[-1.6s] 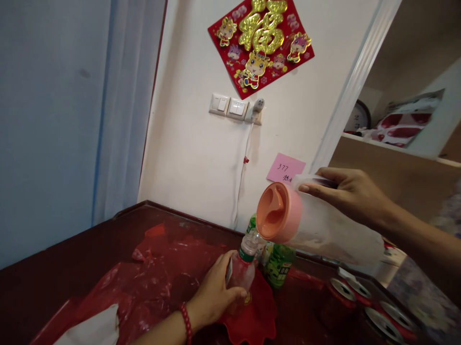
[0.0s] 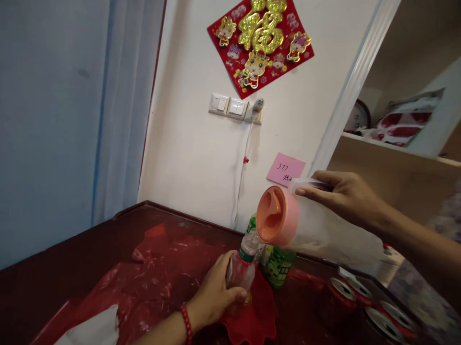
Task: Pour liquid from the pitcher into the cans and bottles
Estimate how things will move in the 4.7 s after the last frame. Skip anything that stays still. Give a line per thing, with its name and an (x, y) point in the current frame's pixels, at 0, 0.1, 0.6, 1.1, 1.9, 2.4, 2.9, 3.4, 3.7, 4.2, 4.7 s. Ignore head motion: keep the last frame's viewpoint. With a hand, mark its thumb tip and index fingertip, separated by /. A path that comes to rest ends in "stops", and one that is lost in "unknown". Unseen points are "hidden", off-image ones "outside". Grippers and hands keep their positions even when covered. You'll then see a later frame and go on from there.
translucent pitcher with orange lid: (318, 228) (318, 228) (317, 228) (317, 229) (314, 228) (312, 229) (311, 229) (312, 229) (313, 229) (312, 232) (312, 244)
right hand: (296, 189)/(316, 197) (296, 188)/(316, 198) (295, 188)/(312, 197) (293, 190)/(316, 199) (289, 190)/(311, 199) (286, 191)/(312, 200) (284, 191)/(307, 199) (286, 190)/(310, 199) (286, 190)/(310, 200) (284, 192)/(310, 200) (299, 202)/(325, 216)

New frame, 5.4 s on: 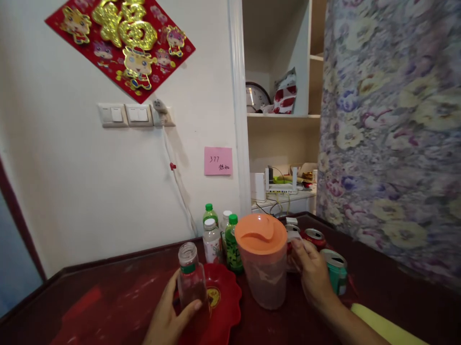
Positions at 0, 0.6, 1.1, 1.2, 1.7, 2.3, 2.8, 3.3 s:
clear bottle with green neck band: (192, 284) (193, 287) (194, 284) (195, 287) (194, 295) stops
white bottle cap: hidden hidden hidden outside (185, 256) stops
left hand: (196, 293)/(182, 267) (199, 294)/(186, 266) (200, 296)/(188, 266) (200, 298)/(189, 267) (199, 304)/(189, 268) (199, 305)/(190, 268) (199, 302)/(190, 267) (200, 300)/(189, 267)
right hand: (292, 240)/(293, 255) (314, 265)/(319, 257) unknown

